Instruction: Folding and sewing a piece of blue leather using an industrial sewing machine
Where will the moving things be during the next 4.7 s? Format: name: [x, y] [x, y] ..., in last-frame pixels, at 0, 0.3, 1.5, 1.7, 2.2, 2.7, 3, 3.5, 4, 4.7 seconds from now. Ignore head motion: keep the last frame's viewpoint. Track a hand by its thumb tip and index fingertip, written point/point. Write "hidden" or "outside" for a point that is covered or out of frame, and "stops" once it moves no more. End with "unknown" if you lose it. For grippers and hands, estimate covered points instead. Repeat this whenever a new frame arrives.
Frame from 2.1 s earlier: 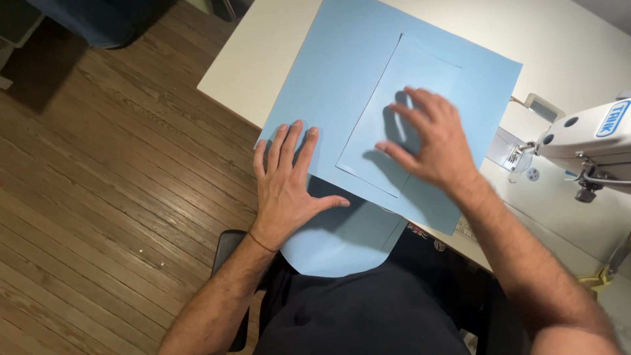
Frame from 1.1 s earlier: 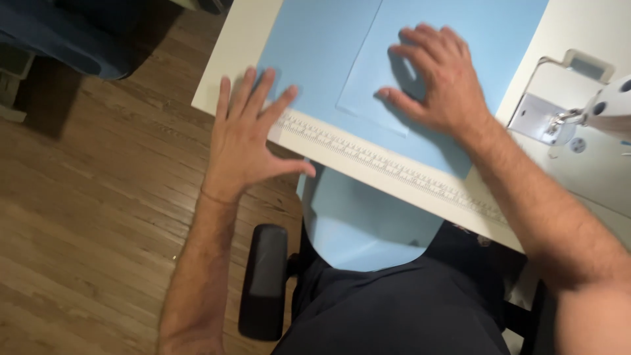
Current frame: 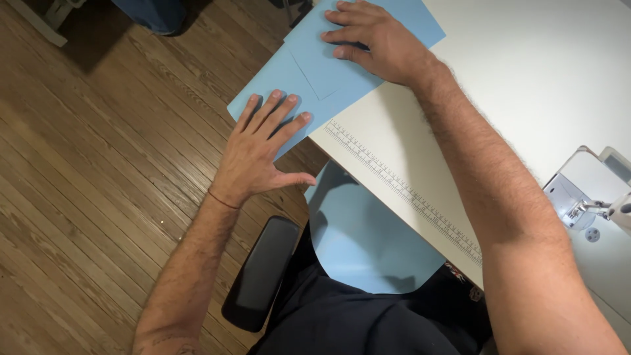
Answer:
large blue leather sheet: [335, 59] [329, 57] [372, 55] [422, 78] [467, 108] [464, 109] [462, 112] [462, 112] [461, 118] [461, 138]
small blue leather rectangle: [347, 44] [343, 43] [382, 49] [437, 81] [474, 121] [467, 122] [466, 122] [467, 122] [469, 130] [466, 154]
left hand: [319, 186]/[309, 113] [320, 189]/[310, 115] [336, 207]/[338, 135] [348, 210]/[353, 146] [370, 231]/[383, 170] [376, 224]/[385, 168] [377, 222]/[384, 168] [378, 218]/[384, 168] [421, 168]/[432, 119] [422, 190]/[440, 148]
right hand: [336, 54]/[325, 37] [333, 53]/[321, 36] [388, 112]/[383, 79] [415, 151]/[427, 118] [437, 178]/[457, 150] [436, 177]/[450, 147] [436, 178]/[450, 147] [434, 180]/[450, 147] [430, 190]/[447, 155] [454, 119]/[480, 75]

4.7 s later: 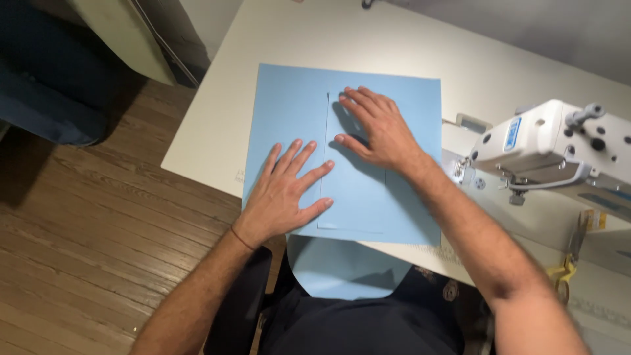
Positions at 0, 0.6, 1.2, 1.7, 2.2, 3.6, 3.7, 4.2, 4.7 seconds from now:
large blue leather sheet: [345, 151] [347, 150] [346, 152] [347, 155] [346, 185] [345, 197] [344, 193] [345, 186] [353, 196]
small blue leather rectangle: [355, 162] [354, 161] [354, 161] [354, 164] [359, 199] [358, 209] [358, 206] [356, 202] [365, 210]
left hand: [332, 204]/[332, 164] [332, 202]/[332, 164] [331, 203]/[332, 164] [331, 204]/[332, 166] [333, 242]/[334, 204] [337, 221]/[335, 201] [337, 217]/[337, 198] [336, 213]/[342, 187] [341, 225]/[345, 199]
right hand: [336, 138]/[339, 99] [329, 139]/[329, 100] [329, 143]/[329, 102] [328, 142]/[330, 103] [329, 180]/[329, 134] [331, 188]/[333, 145] [331, 181]/[333, 139] [346, 176]/[351, 152] [365, 209]/[370, 172]

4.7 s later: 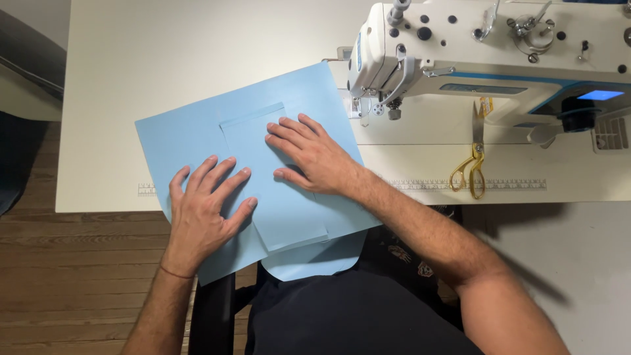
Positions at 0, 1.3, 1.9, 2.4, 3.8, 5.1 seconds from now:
large blue leather sheet: [256, 166] [355, 165] [371, 156] stops
small blue leather rectangle: [273, 176] [367, 178] [380, 168] [384, 165] stops
left hand: [254, 198]/[249, 172] [350, 214]/[347, 173] [360, 191]/[361, 155] [360, 185]/[364, 149] stops
right hand: [273, 174]/[265, 136] [361, 186]/[370, 144] [376, 155]/[387, 127] [370, 143]/[372, 111] stops

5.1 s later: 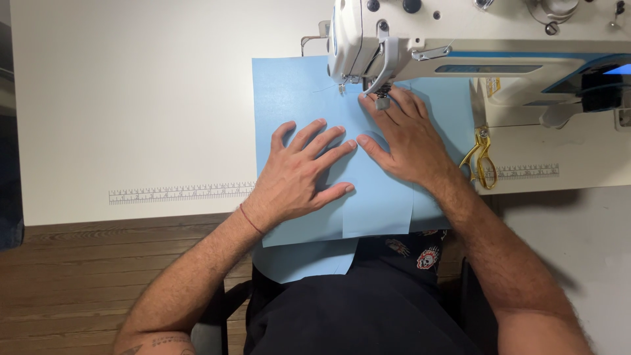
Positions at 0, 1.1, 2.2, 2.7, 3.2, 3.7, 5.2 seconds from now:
large blue leather sheet: [363, 148] [366, 158] [366, 151] [367, 149] [367, 148] [365, 139] [366, 120]
small blue leather rectangle: [376, 161] [379, 169] [379, 162] [380, 159] [381, 158] [380, 150] [380, 130]
left hand: [352, 188]/[353, 146] [354, 193]/[357, 148] [355, 187]/[356, 142] [355, 188]/[357, 143] [356, 184]/[357, 139] [356, 176]/[356, 130] [356, 153]/[314, 77]
right hand: [361, 138]/[362, 99] [520, 155]/[556, 128] [522, 149]/[553, 123] [528, 148]/[531, 126] [523, 149]/[563, 123] [365, 221]/[373, 167] [369, 208]/[372, 156]

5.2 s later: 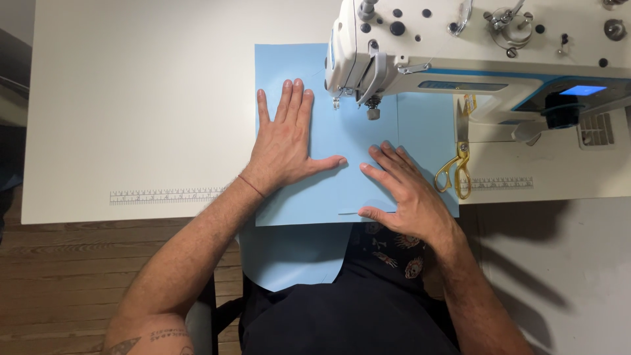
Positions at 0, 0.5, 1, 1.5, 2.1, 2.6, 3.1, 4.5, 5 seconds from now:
large blue leather sheet: [356, 132] [355, 126] [354, 125] [354, 124] [352, 124] [353, 120] [353, 120] [353, 107] [353, 105]
small blue leather rectangle: [368, 141] [369, 135] [367, 133] [367, 133] [367, 135] [367, 131] [367, 128] [367, 116] [367, 115]
right hand: [357, 213]/[361, 165] [357, 210]/[361, 159] [353, 215]/[353, 161] [356, 216]/[354, 159] [357, 216]/[356, 159] [357, 213]/[357, 157] [358, 208]/[364, 144] [360, 193]/[361, 139] [361, 192]/[359, 142]

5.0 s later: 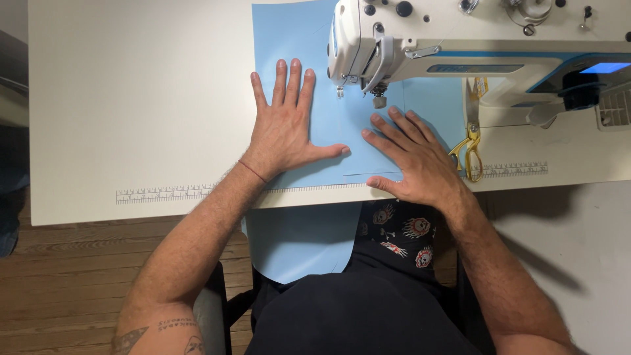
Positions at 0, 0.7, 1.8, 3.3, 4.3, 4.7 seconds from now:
large blue leather sheet: [358, 93] [358, 87] [357, 74] [356, 64] [355, 59] [354, 57]
left hand: [348, 152]/[309, 70] [348, 148]/[308, 65] [348, 135]/[307, 51] [336, 132]/[315, 58] [328, 145]/[309, 77] [327, 143]/[309, 74]
right hand: [368, 182]/[365, 131] [368, 178]/[370, 120] [368, 163]/[380, 100] [356, 179]/[369, 127] [343, 187]/[353, 139] [341, 187]/[353, 137]

